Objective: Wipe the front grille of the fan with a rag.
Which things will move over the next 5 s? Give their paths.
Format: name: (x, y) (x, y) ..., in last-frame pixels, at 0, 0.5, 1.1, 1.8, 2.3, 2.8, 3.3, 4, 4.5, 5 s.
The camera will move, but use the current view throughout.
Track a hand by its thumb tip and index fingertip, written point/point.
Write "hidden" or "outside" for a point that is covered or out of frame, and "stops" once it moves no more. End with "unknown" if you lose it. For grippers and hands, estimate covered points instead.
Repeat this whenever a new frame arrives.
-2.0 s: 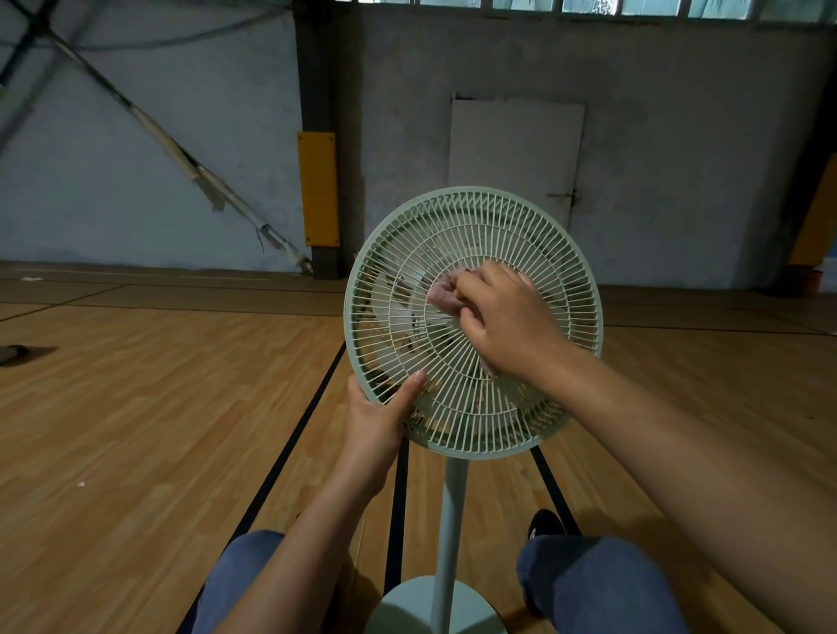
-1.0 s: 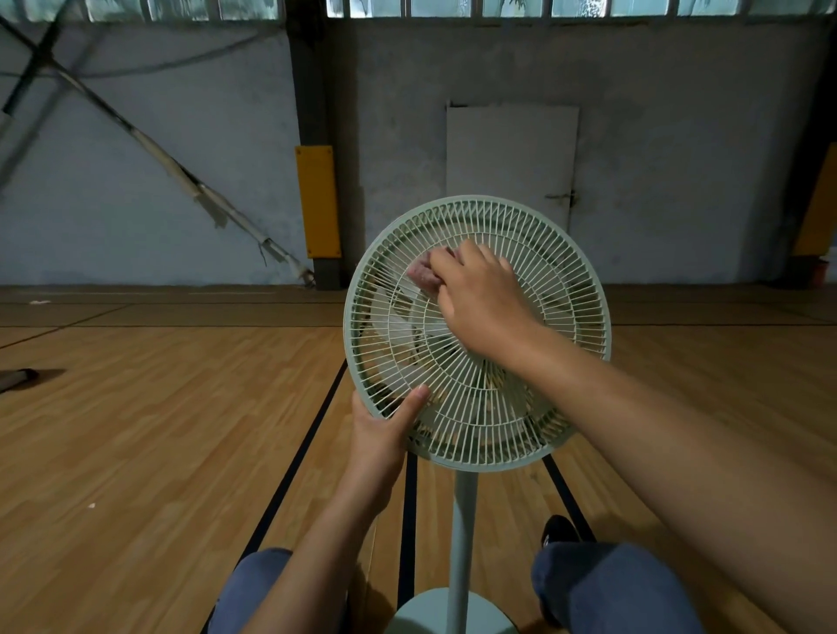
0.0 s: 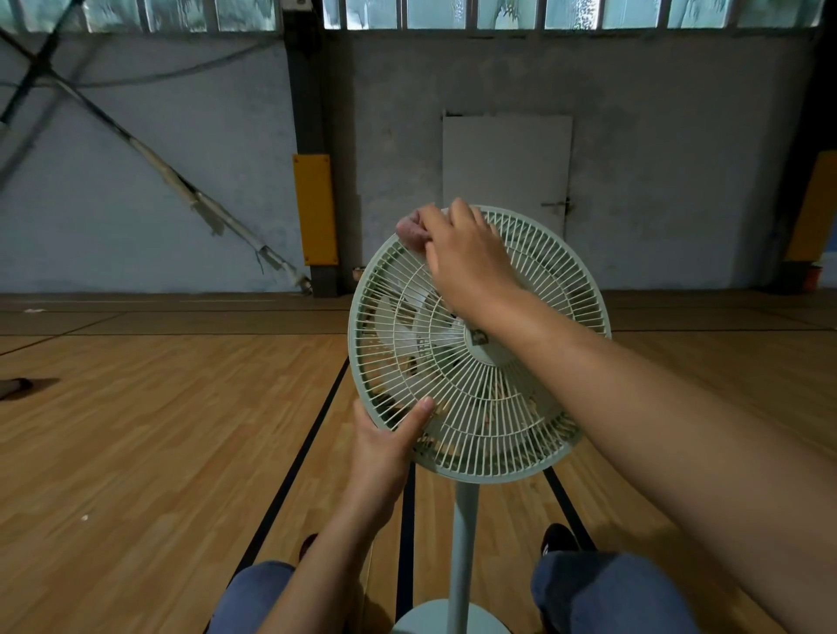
pink rag: (413, 233) (433, 276) (448, 282) (444, 254) (488, 322) (405, 199) (392, 220) (496, 197) (396, 222) (526, 220)
left hand: (432, 405)/(394, 381) (428, 404)/(392, 382) (429, 402)/(394, 378) (421, 402)/(391, 384) (406, 387)/(391, 381) (387, 246)/(368, 268) (401, 253)/(390, 286) (411, 259)/(392, 281) (416, 266)/(394, 282) (407, 264)/(389, 287)
right hand: (433, 238)/(424, 218) (454, 289)/(443, 272) (468, 291)/(460, 273) (464, 264)/(454, 251) (485, 298)/(483, 298) (424, 205)/(405, 196) (389, 220)/(398, 220) (493, 197)/(504, 210) (400, 216)/(404, 221) (523, 204)/(511, 214)

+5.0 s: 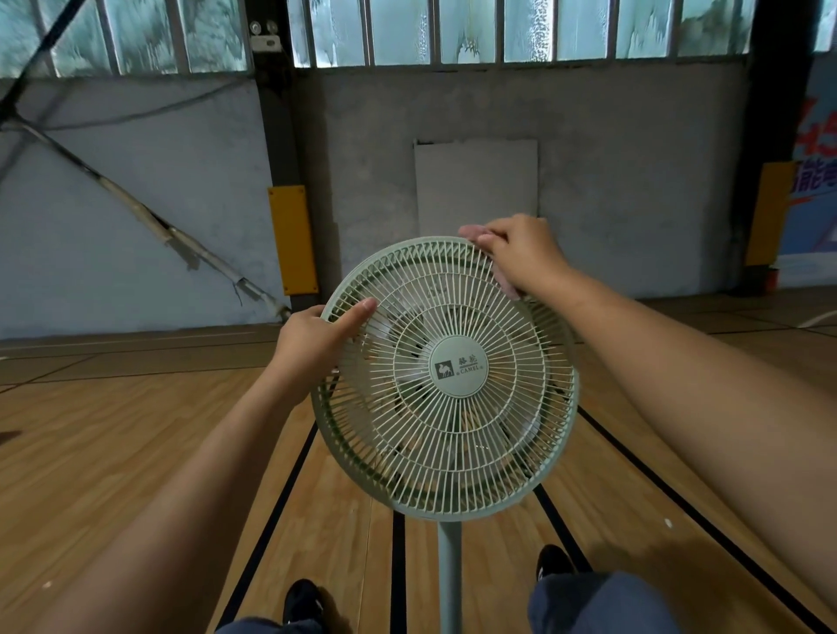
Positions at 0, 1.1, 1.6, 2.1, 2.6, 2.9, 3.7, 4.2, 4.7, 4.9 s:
pink rag: (487, 248) (463, 233) (548, 305) (566, 406) (553, 311) (563, 364) (551, 428) (475, 526) (540, 450) (539, 462)
left hand: (371, 299)/(357, 321) (371, 300)/(353, 320) (369, 300)/(350, 323) (367, 300)/(346, 324) (367, 302)/(349, 324) (364, 302)/(342, 324) (341, 362)/(338, 382) (342, 390)/(346, 399) stops
right hand: (482, 234)/(473, 243) (466, 228)/(455, 232) (546, 279)/(535, 294) (573, 376)/(557, 399) (550, 286)/(550, 321) (567, 340)/(551, 368) (563, 390)/(554, 403) (501, 479)/(506, 490) (556, 404)/(558, 414) (555, 417)/(561, 429)

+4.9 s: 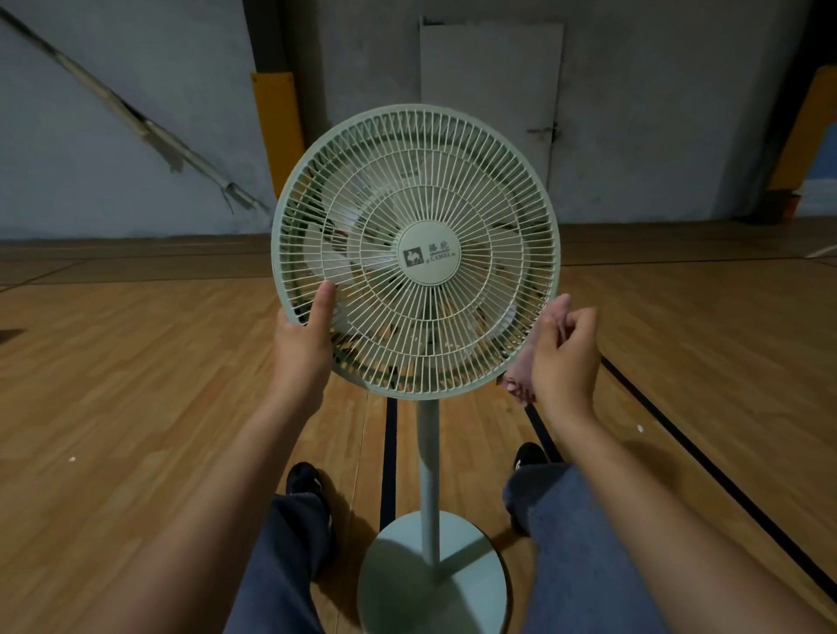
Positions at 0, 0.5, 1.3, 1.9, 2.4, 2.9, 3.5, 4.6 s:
pink rag: (530, 358) (434, 434) (455, 392) (377, 385) (406, 382) (293, 328) (324, 348) (309, 122)
left hand: (328, 279)/(328, 292) (326, 278)/(321, 287) (327, 280)/(324, 291) (319, 281)/(317, 296) (304, 276)/(331, 298) (235, 286)/(328, 303) (239, 302)/(324, 306) (336, 322)/(328, 308)
right hand: (552, 315)/(556, 327) (461, 390)/(464, 402) (457, 407)/(450, 389) (391, 398)/(375, 384) (420, 401)/(405, 386) (313, 346)/(298, 326) (347, 365)/(336, 348) (316, 123)/(319, 123)

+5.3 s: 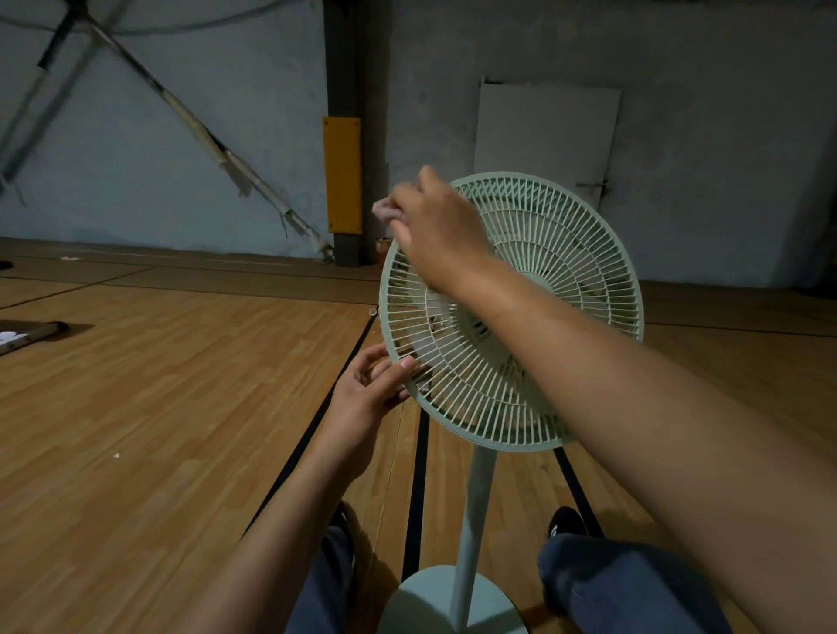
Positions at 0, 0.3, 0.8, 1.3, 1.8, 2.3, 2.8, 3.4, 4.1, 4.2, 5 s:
pink rag: (387, 212) (468, 161) (554, 205) (551, 311) (509, 293) (525, 344) (548, 330) (554, 313) (550, 314) (567, 330) (559, 506)
left hand: (409, 365)/(399, 347) (405, 369)/(396, 351) (420, 365)/(407, 351) (446, 330)/(417, 329) (441, 333)/(413, 331) (438, 334)/(415, 329) (437, 333)/(413, 329) (439, 331)/(415, 328) (440, 335)/(417, 332) (440, 335)/(417, 331) (462, 430)/(452, 432)
right hand: (394, 213)/(396, 207) (467, 153)/(474, 161) (554, 176)/(561, 173) (540, 314)/(537, 297) (501, 295)/(495, 283) (519, 334)/(512, 324) (545, 309)/(544, 302) (548, 280)/(548, 278) (542, 280)/(542, 276) (560, 298)/(561, 294) (533, 468)/(549, 465)

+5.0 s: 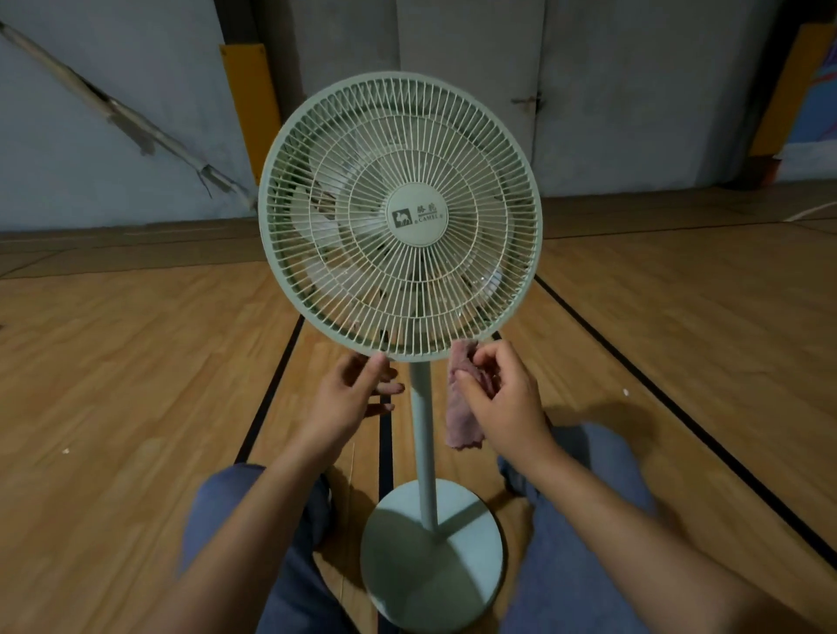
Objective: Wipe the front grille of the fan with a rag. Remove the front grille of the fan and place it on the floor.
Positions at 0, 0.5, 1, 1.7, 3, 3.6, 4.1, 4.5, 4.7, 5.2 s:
pink rag: (463, 395) (491, 474) (636, 454) (758, 588) outside outside stops
left hand: (385, 350)/(384, 356) (459, 425)/(463, 412) (568, 390)/(557, 398) (693, 546)/(673, 558) (629, 595)/(646, 593) (586, 450)/(584, 440) (549, 352)/(552, 333) (431, 202)/(443, 182) (358, 132)/(368, 112) (349, 91)/(359, 51)
right hand: (459, 373)/(472, 367) (479, 429)/(467, 435) (589, 451)/(586, 442) (735, 618)/(736, 615) outside (646, 486)/(644, 476) (607, 345)/(599, 338) (534, 222)/(526, 217) (485, 171)/(476, 171) (402, 76)/(398, 88)

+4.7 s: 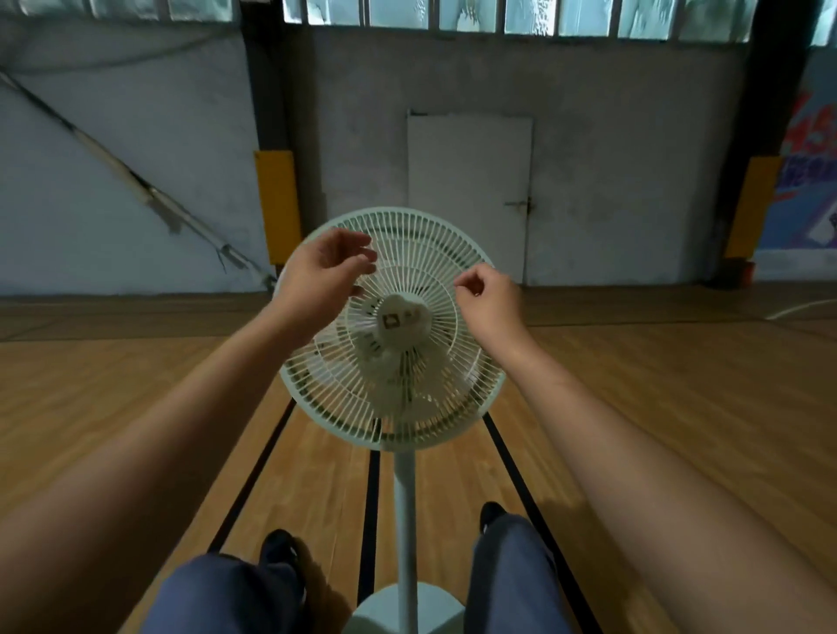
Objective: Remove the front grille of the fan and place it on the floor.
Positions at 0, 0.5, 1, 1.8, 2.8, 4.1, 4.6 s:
pale green round front fan grille: (398, 324) (398, 324) (402, 328) (407, 326) (414, 323) (660, 406) outside
left hand: (360, 259)/(369, 245) (356, 224)/(366, 196) (358, 220)/(373, 200) (370, 198)/(376, 204) (296, 281)/(308, 281) (556, 351)/(561, 353) (681, 547)/(681, 544)
right hand: (462, 288)/(455, 288) (398, 215)/(395, 223) (412, 214)/(408, 214) (414, 215)/(416, 220) (531, 315)/(524, 332) (811, 471)/(793, 483) outside

